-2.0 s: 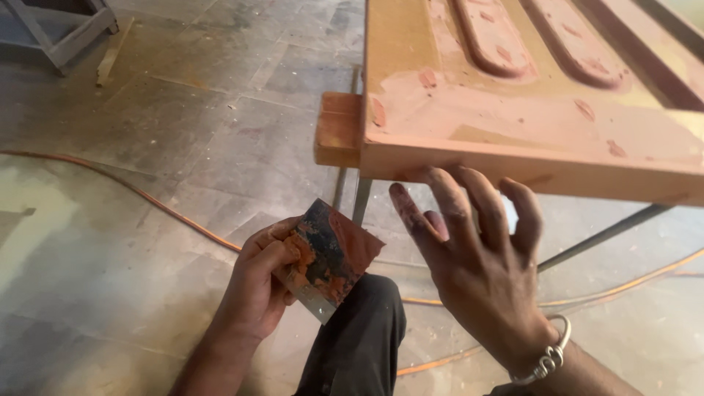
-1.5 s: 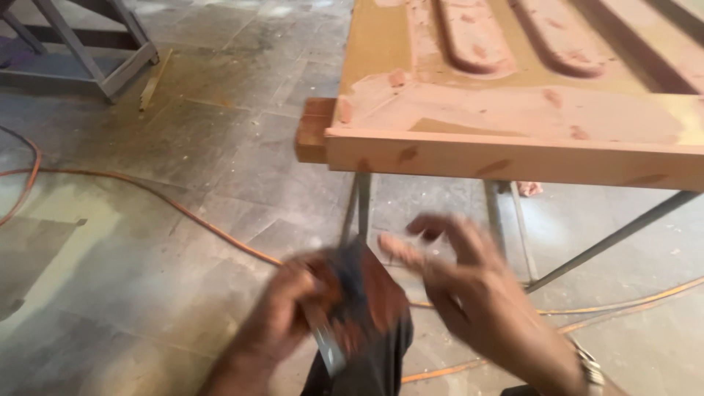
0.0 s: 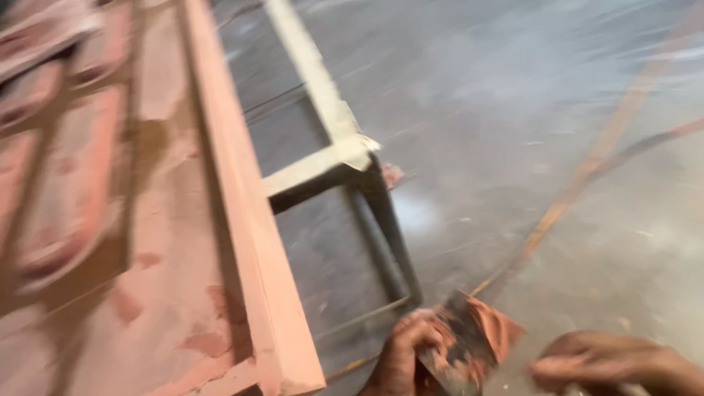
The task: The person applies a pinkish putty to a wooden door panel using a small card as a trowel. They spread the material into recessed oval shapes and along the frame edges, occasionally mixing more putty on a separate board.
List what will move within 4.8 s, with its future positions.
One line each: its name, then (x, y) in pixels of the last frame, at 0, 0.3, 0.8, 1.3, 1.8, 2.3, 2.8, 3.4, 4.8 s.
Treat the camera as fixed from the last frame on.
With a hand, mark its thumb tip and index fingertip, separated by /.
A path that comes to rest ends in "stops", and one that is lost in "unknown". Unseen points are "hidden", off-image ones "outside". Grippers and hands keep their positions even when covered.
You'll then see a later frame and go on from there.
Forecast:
small metal putty scraper card: (471, 341) outside outside (249, 114) (222, 50) (245, 12) outside (151, 9) (191, 2)
left hand: (431, 336)/(440, 336) outside (249, 333)/(298, 303) (183, 81)/(234, 88) (175, 16)/(232, 36) outside/(239, 0) outside outside outside/(175, 12)
right hand: (556, 366)/(534, 363) outside/(526, 387) outside/(608, 175) (360, 369)/(320, 284) (345, 290)/(304, 227) (330, 256)/(286, 192) (249, 112)/(253, 116) (272, 100)/(264, 97) outside

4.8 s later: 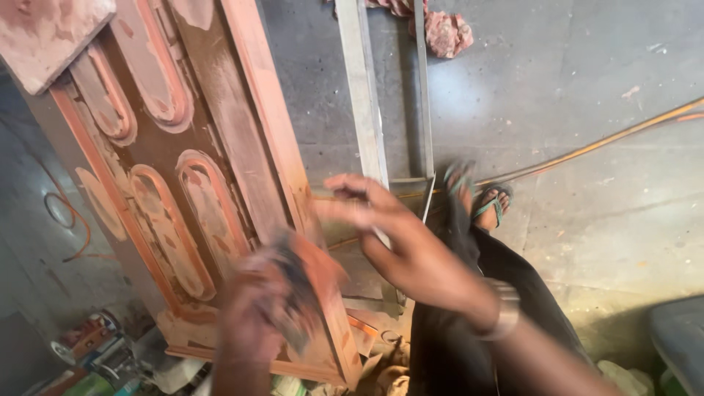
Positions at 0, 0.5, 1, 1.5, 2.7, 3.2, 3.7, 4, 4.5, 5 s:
small metal putty scraper card: (303, 286) (343, 218) (206, 188) (219, 119) (175, 39) (257, 43) outside outside outside outside
left hand: (265, 275)/(282, 252) (306, 206)/(328, 176) (185, 196)/(199, 167) (192, 131)/(202, 104) (141, 53)/(149, 33) (207, 39)/(214, 14) outside outside outside outside
right hand: (367, 251)/(315, 215) (450, 166)/(346, 161) (318, 148)/(296, 112) (305, 151)/(286, 103) (275, 33)/outside outside outside outside outside outside

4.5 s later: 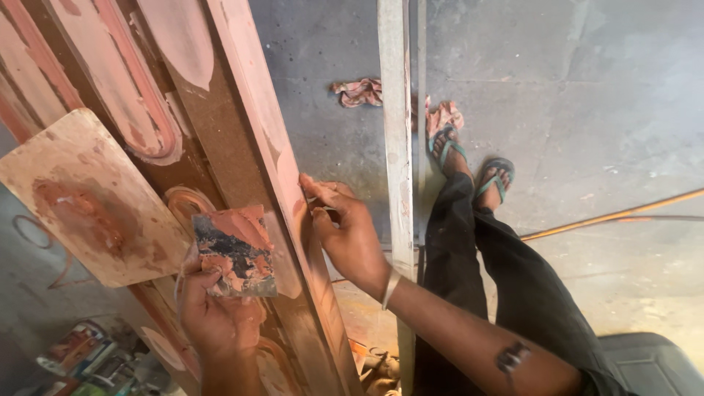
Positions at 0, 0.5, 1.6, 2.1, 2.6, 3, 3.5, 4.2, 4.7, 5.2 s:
small metal putty scraper card: (235, 251) (234, 240) (257, 223) (307, 145) (194, 68) (169, 17) outside outside outside outside
left hand: (215, 273)/(219, 242) (207, 264)/(207, 250) (227, 244)/(226, 224) (268, 158)/(270, 135) (156, 83)/(151, 57) (125, 31)/(124, 10) outside outside outside outside
right hand: (324, 217)/(306, 182) (328, 207)/(307, 178) (297, 77)/(259, 14) (404, 79)/(331, 69) outside outside outside outside outside outside

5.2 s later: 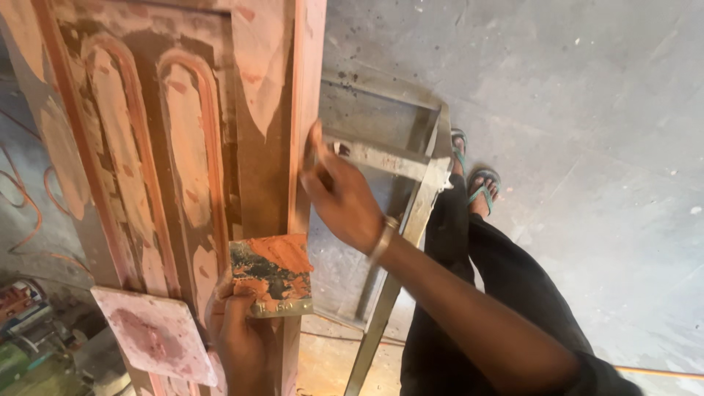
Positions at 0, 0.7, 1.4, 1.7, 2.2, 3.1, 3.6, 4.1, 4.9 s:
small metal putty scraper card: (272, 275) (362, 253) (284, 182) (280, 176) (283, 181) (294, 188) (403, 267) hidden outside
left hand: (249, 293)/(251, 269) (322, 238)/(338, 203) (248, 187)/(259, 156) (247, 177)/(261, 147) (247, 178)/(259, 150) (258, 189)/(263, 168) (333, 224)/(409, 163) unknown
right hand: (308, 179)/(307, 140) (440, 230)/(379, 195) (332, 52)/outside (337, 61)/(319, 2) (342, 38)/outside (364, 11)/outside unknown

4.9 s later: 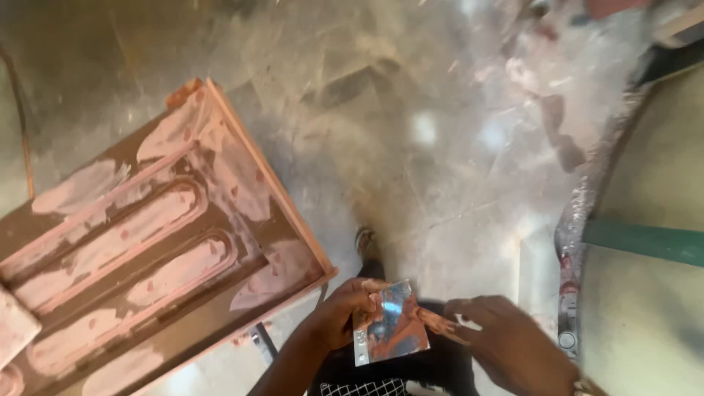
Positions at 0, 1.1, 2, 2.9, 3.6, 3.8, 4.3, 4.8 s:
small metal putty scraper card: (389, 323) (312, 308) (316, 302) (306, 270) (254, 228) (258, 226) (247, 196) (244, 216)
left hand: (374, 310)/(393, 302) (297, 313)/(298, 289) (300, 307)/(295, 286) (290, 272)/(291, 257) (239, 235)/(237, 221) (244, 232)/(242, 217) (236, 203)/(239, 194) (228, 219)/(225, 211)
right hand: (466, 343)/(438, 327) (345, 260)/(333, 250) (343, 256)/(328, 251) (323, 212)/(299, 200) (298, 191)/(279, 180) (304, 196)/(280, 176) (288, 156)/(267, 148) (253, 120)/(232, 104)

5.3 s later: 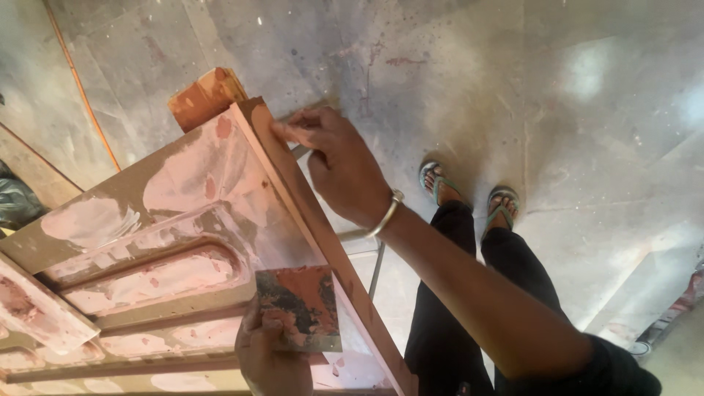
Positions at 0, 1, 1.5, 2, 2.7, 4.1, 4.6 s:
small metal putty scraper card: (298, 308) outside outside outside outside (48, 383) (41, 368)
square putty mixing board: (35, 310) (35, 310) (35, 310) (35, 310) (35, 310) (35, 310) (14, 320)
left hand: (274, 325)/(272, 285) (374, 387)/(384, 348) outside outside outside (48, 373)/(40, 353) (4, 368)/(20, 345)
right hand: (323, 152)/(280, 129) outside outside outside outside (51, 392)/(56, 380) (44, 376)/(48, 366)

